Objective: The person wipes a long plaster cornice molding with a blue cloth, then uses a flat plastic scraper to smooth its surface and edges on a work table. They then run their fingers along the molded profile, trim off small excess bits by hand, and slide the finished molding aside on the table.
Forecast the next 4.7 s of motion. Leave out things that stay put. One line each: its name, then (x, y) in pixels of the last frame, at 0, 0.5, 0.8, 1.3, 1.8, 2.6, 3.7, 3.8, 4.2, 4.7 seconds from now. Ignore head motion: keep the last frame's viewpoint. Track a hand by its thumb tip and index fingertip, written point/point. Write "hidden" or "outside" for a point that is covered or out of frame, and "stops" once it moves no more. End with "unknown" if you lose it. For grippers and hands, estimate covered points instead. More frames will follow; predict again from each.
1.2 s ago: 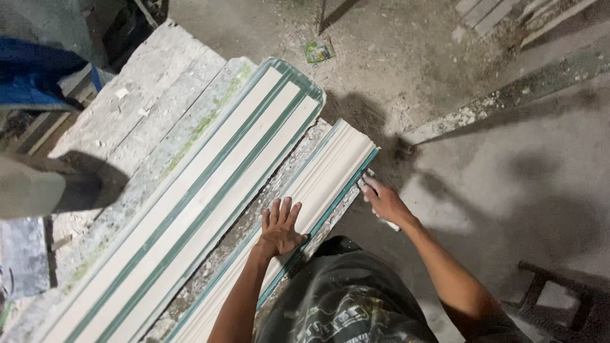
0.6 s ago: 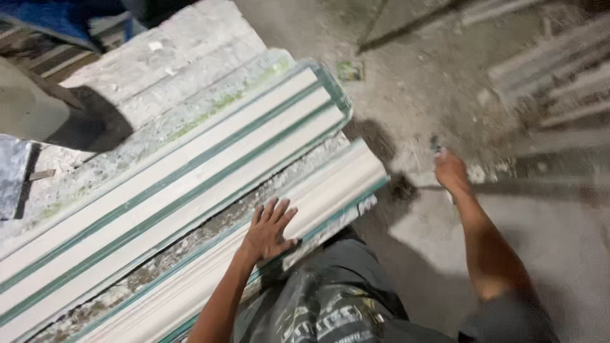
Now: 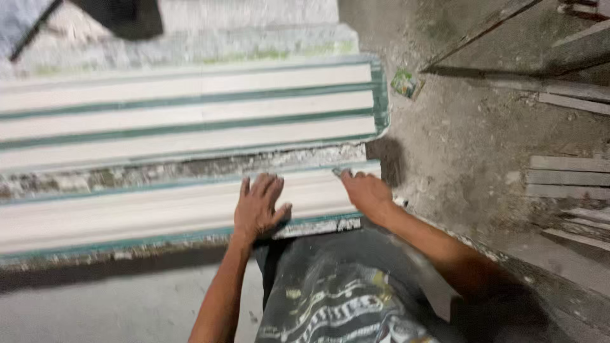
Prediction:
small hand scraper: (351, 181) (384, 166) (448, 167) (393, 176) (258, 174) (168, 172) (54, 170) (94, 167) (154, 162) outside
left hand: (287, 202)/(278, 177) (286, 196)/(276, 171) (285, 192)/(276, 169) (221, 204)/(183, 208) (229, 198)/(173, 201) (237, 190)/(180, 188) (177, 195)/(135, 195) (130, 195)/(79, 204) (105, 194)/(50, 198) (109, 201)/(83, 193)
right hand: (361, 184)/(355, 173) (392, 176)/(390, 169) (418, 163)/(423, 157) (389, 182)/(378, 168) (258, 178)/(260, 173) (162, 178)/(175, 172) (46, 175)/(59, 173) (88, 179)/(91, 176) (139, 171)/(150, 156) outside

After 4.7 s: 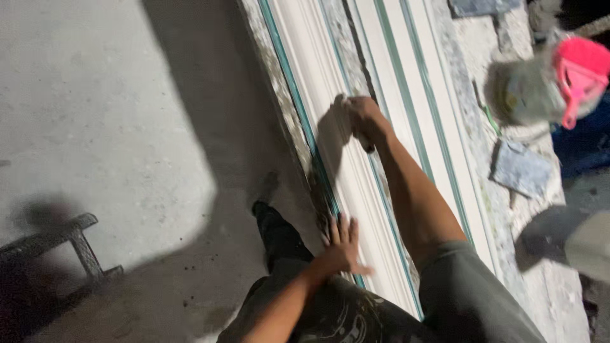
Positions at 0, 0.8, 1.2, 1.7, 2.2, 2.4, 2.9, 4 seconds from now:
small hand scraper: (355, 116) (377, 192) outside (343, 73) outside outside outside outside
left hand: (373, 271)/(353, 217) (328, 112)/(305, 61) (335, 137)/(322, 88) (286, 1)/outside (287, 10)/outside (282, 7)/outside outside outside
right hand: (342, 103)/(343, 115) (370, 183)/(373, 178) outside (334, 54)/(336, 59) outside outside outside outside

